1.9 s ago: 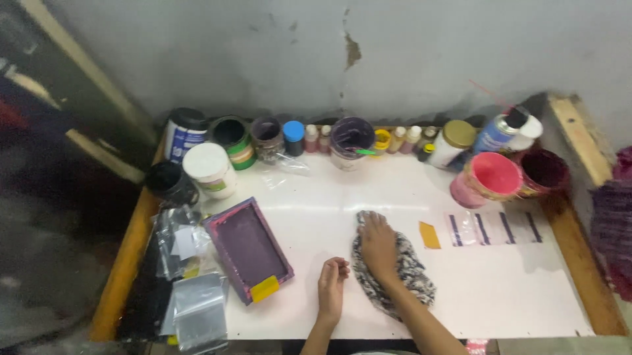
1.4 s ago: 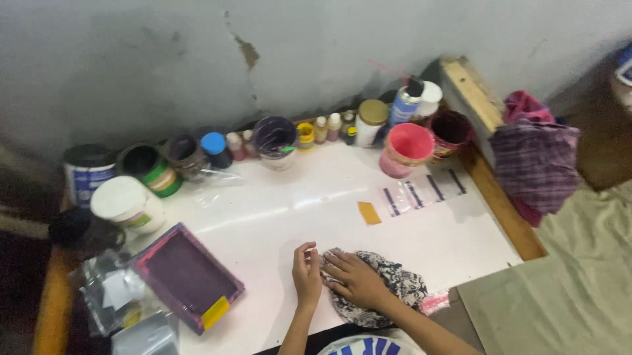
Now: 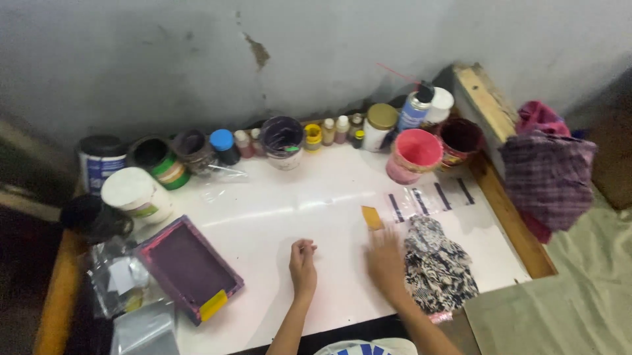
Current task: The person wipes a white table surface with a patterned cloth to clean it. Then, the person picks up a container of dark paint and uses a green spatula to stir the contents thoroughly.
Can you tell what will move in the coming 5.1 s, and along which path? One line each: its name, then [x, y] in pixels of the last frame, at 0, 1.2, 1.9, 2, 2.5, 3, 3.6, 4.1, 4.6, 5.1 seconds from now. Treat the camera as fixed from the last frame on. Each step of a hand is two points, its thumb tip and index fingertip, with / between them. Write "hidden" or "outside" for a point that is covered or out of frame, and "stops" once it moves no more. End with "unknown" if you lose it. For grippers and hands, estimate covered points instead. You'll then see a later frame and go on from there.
white container of dark purple paint: [282, 142] [289, 152] [293, 215] [293, 217] [312, 229] [311, 228] [314, 230] [319, 234] stops
green-handled spatula: [288, 149] [295, 162] [301, 239] [300, 243] [314, 258] [324, 253] [320, 263] [314, 271] [329, 256] [332, 252]
left hand: [306, 244]/[312, 243] [310, 166]/[270, 161] [315, 228]/[271, 214] [316, 230]/[270, 212] [322, 240]/[280, 218] [321, 235]/[281, 219] [324, 239]/[286, 221] [328, 244]/[293, 223] stops
right hand: [364, 246]/[373, 232] [305, 238]/[309, 218] [321, 239]/[318, 231] [329, 237]/[329, 225] [321, 282]/[316, 266] [335, 263]/[332, 247] [333, 274]/[327, 257] [325, 284]/[320, 268] [339, 271]/[332, 256] [343, 266]/[337, 252]

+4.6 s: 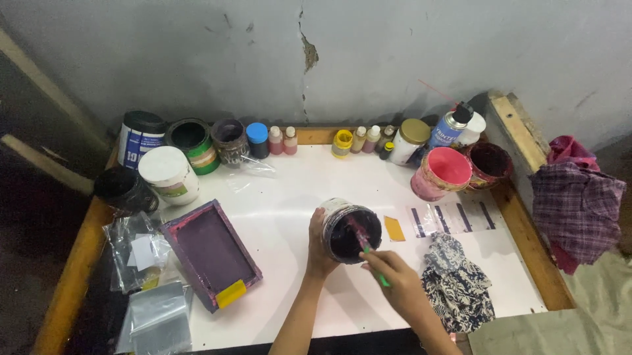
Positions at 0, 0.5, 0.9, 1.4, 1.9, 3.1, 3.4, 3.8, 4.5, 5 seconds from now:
white container of dark purple paint: [351, 231] [351, 230] [349, 230] [351, 233] [343, 229] [340, 221] stops
green-handled spatula: [367, 249] [370, 245] [375, 254] [366, 262] [365, 254] [366, 241] [366, 239] [377, 238] [386, 241] [385, 244]
left hand: [355, 245]/[325, 218] [356, 245]/[323, 216] [351, 240]/[322, 218] [357, 252]/[323, 219] [350, 242]/[315, 215] [351, 236]/[314, 210] [354, 230]/[322, 204] [354, 235]/[327, 203] [356, 232]/[329, 203] [353, 234]/[320, 205]
right hand: [366, 270]/[362, 254] [370, 265]/[366, 250] [377, 267]/[374, 253] [369, 273]/[365, 265] [385, 253]/[373, 252] [394, 255]/[384, 250] [402, 257]/[391, 251] [414, 259]/[400, 252] [414, 269]/[407, 256] [410, 271]/[404, 258]

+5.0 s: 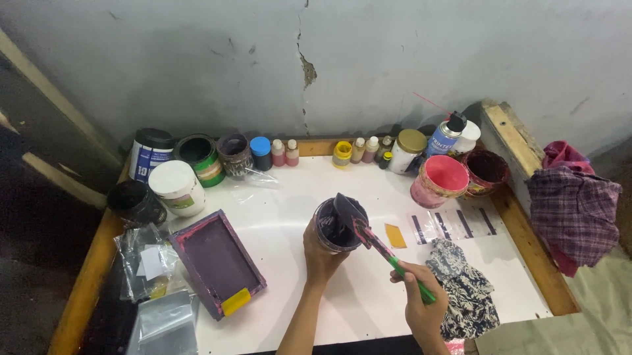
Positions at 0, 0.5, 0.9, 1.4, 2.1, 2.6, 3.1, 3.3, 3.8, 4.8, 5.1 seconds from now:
white container of dark purple paint: [340, 225] [342, 226] [341, 226] [341, 228] [344, 231] [360, 242] [354, 242] [354, 244] stops
green-handled spatula: [382, 249] [382, 252] [376, 256] [369, 257] [372, 258] [384, 252] [368, 273] [381, 259] [375, 255] [348, 262] [356, 263]
left hand: [352, 242]/[319, 214] [354, 245]/[315, 217] [356, 244]/[317, 214] [351, 245]/[310, 217] [349, 243]/[311, 220] [357, 251]/[338, 228] [357, 251]/[329, 228] [356, 254]/[332, 229] [354, 254]/[325, 228] stops
right hand: [407, 275]/[401, 263] [407, 279]/[400, 266] [398, 278]/[392, 267] [391, 279]/[385, 269] [389, 280]/[384, 268] [387, 273]/[385, 258] [372, 285]/[368, 275] [380, 269]/[378, 258] [372, 263]/[369, 251] [361, 288]/[344, 281] [381, 287]/[355, 281]

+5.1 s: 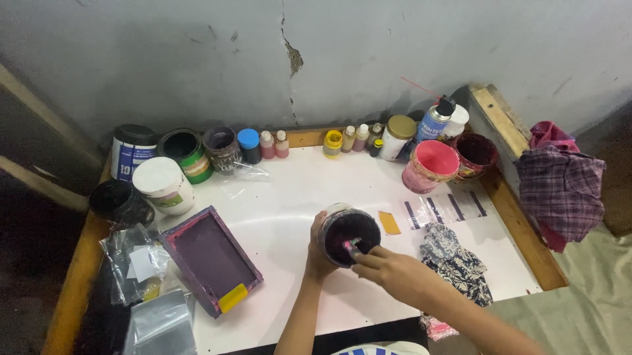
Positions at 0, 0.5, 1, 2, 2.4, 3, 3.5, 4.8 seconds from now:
green-handled spatula: [354, 250] [357, 256] [358, 256] [373, 235] [377, 241] [384, 232] [371, 252] [358, 251]
right hand: [380, 273]/[353, 268] [381, 278]/[360, 275] [382, 279]/[359, 269] [382, 262]/[376, 246] [393, 262]/[385, 248] [394, 256]/[388, 241] [376, 266]/[372, 253] [377, 254]/[368, 252]

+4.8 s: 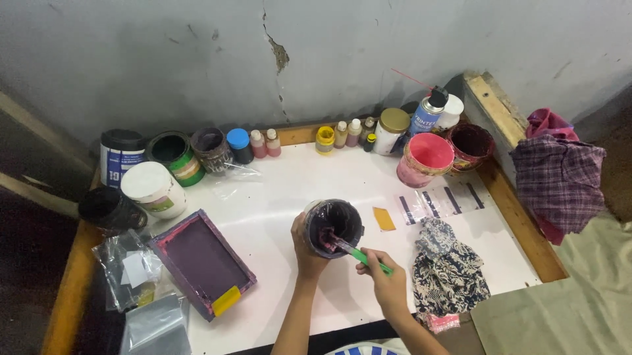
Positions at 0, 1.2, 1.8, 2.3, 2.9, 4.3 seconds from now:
white container of dark purple paint: [333, 228] [326, 218] [315, 212] stops
green-handled spatula: [351, 250] [351, 238] [355, 234] [359, 231] [360, 235] [359, 238]
left hand: [345, 244]/[304, 217] [339, 237]/[299, 213] [338, 233]/[290, 212] [339, 231]/[294, 212] [337, 228]/[306, 203] [337, 229]/[307, 201]
right hand: [369, 253]/[361, 250] [380, 254]/[371, 249] [386, 252]/[376, 247] [386, 257]/[381, 246] [383, 261]/[379, 247] [380, 264]/[375, 251]

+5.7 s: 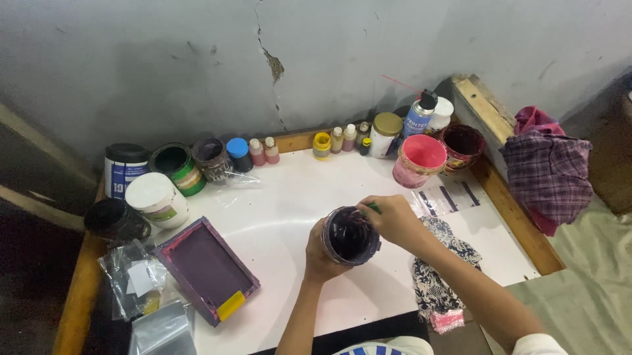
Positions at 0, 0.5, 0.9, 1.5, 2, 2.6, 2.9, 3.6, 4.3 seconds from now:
white container of dark purple paint: [351, 236] [350, 237] [349, 236] [345, 236] [350, 241] [340, 230] stops
green-handled spatula: [364, 214] [342, 236] [370, 226] [347, 230] [351, 243] [373, 221] [367, 221] [349, 233] [338, 245]
left hand: [356, 255]/[329, 218] [357, 259]/[334, 219] [369, 249]/[335, 215] [357, 257]/[327, 220] [362, 262]/[339, 223] [341, 241]/[317, 220] [340, 238]/[318, 219] [347, 248]/[310, 219] [348, 248]/[311, 220]
right hand: [358, 206]/[356, 206] [351, 237]/[345, 236] [367, 221]/[368, 223] [351, 238]/[347, 235] [363, 262]/[354, 262] [395, 233]/[381, 230] [390, 236]/[373, 233] [364, 254]/[356, 248] [348, 263]/[343, 259]

